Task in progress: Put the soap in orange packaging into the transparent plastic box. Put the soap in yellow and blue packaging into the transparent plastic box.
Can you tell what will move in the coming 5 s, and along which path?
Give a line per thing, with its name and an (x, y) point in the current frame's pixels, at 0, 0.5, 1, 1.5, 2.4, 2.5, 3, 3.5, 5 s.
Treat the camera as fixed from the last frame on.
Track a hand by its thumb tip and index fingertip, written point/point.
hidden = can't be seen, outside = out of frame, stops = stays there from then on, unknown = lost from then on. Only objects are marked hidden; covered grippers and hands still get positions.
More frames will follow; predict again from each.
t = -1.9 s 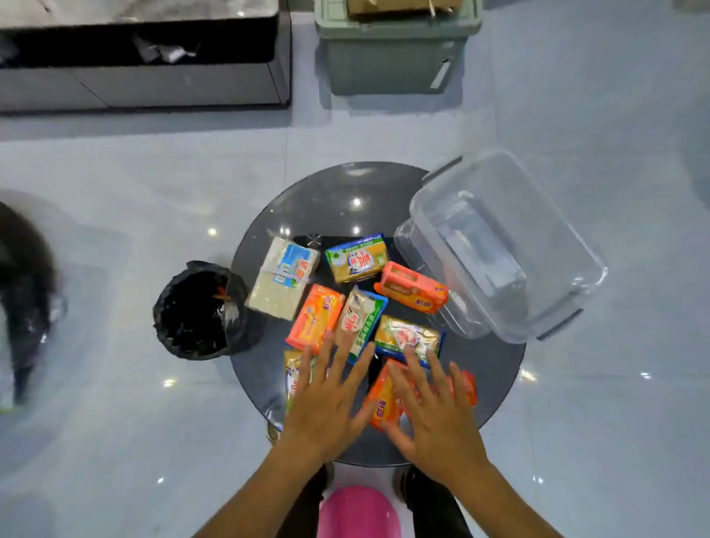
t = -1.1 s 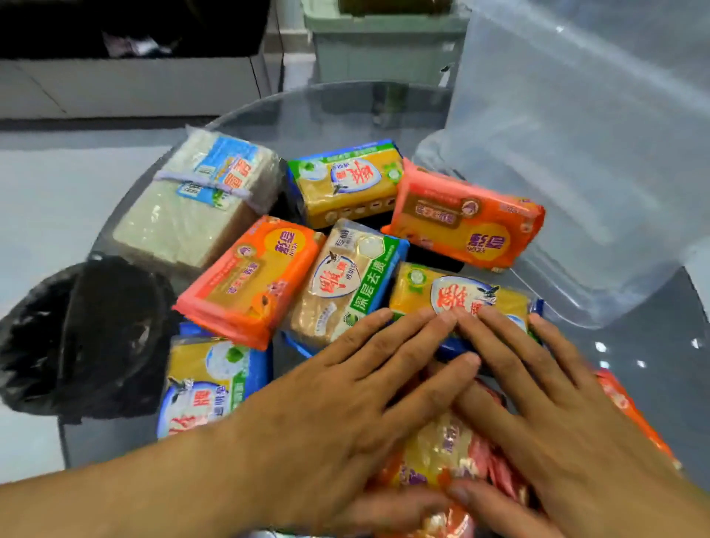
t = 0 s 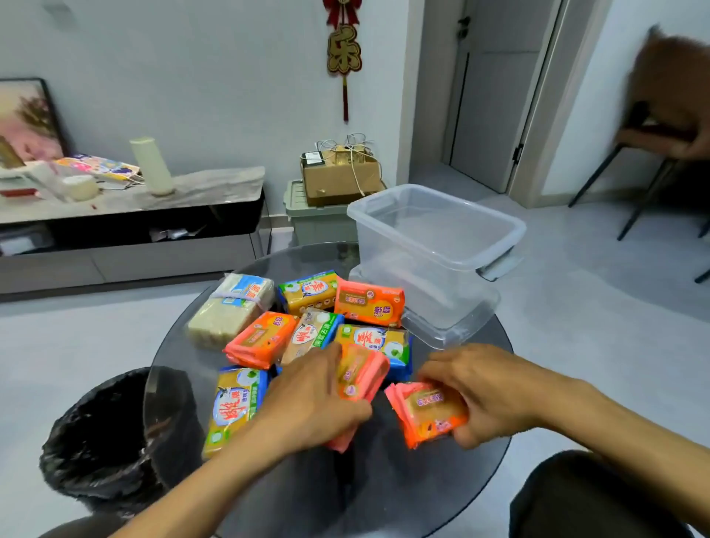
orange-wrapped soap bar: (354, 386) (417, 194) (413, 285) (408, 267) stops
orange-wrapped soap bar: (429, 410) (452, 231) (451, 295) stops
orange-wrapped soap bar: (263, 337) (263, 337) (263, 337) (263, 337) (270, 330) (260, 322) (379, 159) (400, 257) (401, 253)
orange-wrapped soap bar: (369, 302) (369, 302) (369, 302) (369, 302) (353, 300) (349, 293) (475, 181) (450, 276) (430, 247)
yellow and blue soap bar: (311, 292) (311, 292) (311, 292) (311, 292) (311, 292) (311, 292) (311, 292) (311, 292) (289, 254)
yellow and blue soap bar: (374, 345) (374, 345) (374, 345) (374, 345) (374, 345) (374, 345) (374, 345) (374, 345) (374, 319)
left hand: (370, 400)/(348, 352) (435, 207)/(415, 191) (426, 285)/(409, 279) (377, 211)/(377, 207) (287, 339)/(261, 311) (289, 315)/(253, 305) (394, 164)/(378, 160) (403, 259)/(395, 251) (295, 266)/(280, 245)
right hand: (458, 430)/(425, 384) (477, 235)/(447, 219) (458, 285)/(451, 288) (434, 231)/(424, 223) (355, 318)/(346, 279) (345, 317)/(345, 278) (468, 188)/(444, 164) (442, 283)/(415, 264) (381, 341)/(365, 293)

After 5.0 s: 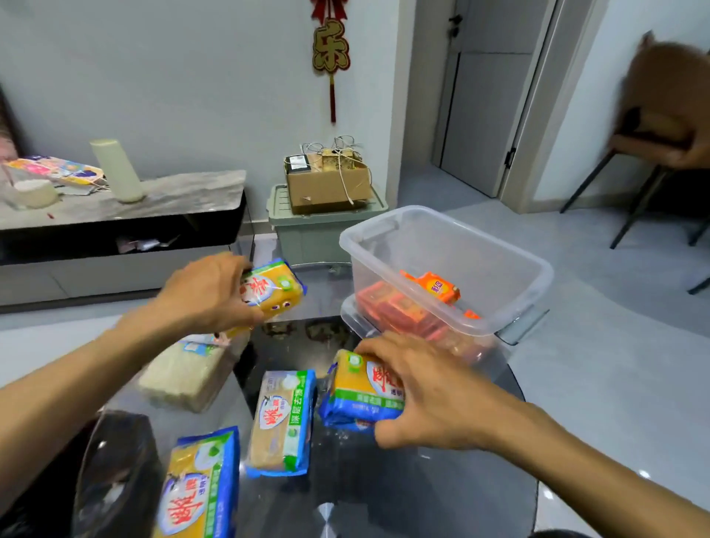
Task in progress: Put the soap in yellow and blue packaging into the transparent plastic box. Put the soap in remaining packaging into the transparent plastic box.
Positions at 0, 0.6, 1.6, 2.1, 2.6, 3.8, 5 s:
yellow and blue soap bar: (264, 293) (405, 245) (410, 264) (400, 274) (400, 274) hidden hidden
yellow and blue soap bar: (368, 388) (461, 284) (458, 329) stops
yellow and blue soap bar: (196, 491) (196, 491) (196, 491) (196, 491) (214, 487) (400, 256) (396, 255)
tan soap bar with green and blue wrapper: (281, 422) (281, 422) (281, 422) (281, 422) (278, 428) (428, 286) (431, 273)
pale soap pack with blue label: (194, 366) (194, 366) (194, 366) (194, 366) (194, 366) hidden (190, 347)
left hand: (270, 313)/(253, 282) (431, 261)/(405, 240) (417, 277)/(405, 244) (340, 242)/(352, 243) (243, 519)/(188, 472) (409, 271)/(397, 249) (219, 384)/(176, 348)
right hand: (378, 429)/(357, 358) (483, 296)/(432, 272) (450, 317)/(422, 301) (439, 257)/(424, 252) (302, 442)/(250, 429) (438, 300)/(407, 276) (251, 364)/(211, 324)

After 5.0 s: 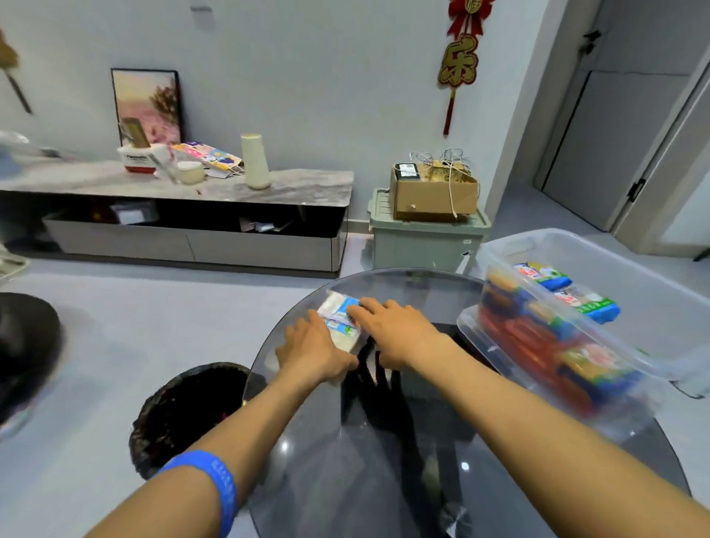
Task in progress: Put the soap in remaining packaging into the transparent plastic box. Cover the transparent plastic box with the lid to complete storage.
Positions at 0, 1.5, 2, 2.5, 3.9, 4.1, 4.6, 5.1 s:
pale soap pack with blue label: (336, 325) (667, 336) (532, 325) stops
transparent plastic box: (588, 327) (588, 327) (593, 326) (476, 338) (466, 340) (487, 333) (463, 339) (463, 338)
transparent plastic lid: (555, 372) (555, 372) (555, 372) (555, 372) (581, 260) (537, 247) (470, 292) (466, 294)
left hand: (354, 364)/(316, 324) (652, 351)/(601, 322) (579, 309)/(563, 304) (440, 324)/(432, 317) (520, 374)/(505, 367) (521, 352)/(540, 342) (389, 288)/(377, 275) (387, 292)/(383, 302)
right hand: (382, 352)/(351, 308) (651, 340)/(599, 314) (677, 293)/(673, 299) (558, 300)/(558, 307) (620, 321)/(626, 314) (601, 317)/(605, 300) (533, 349)/(521, 330) (555, 307)/(560, 327)

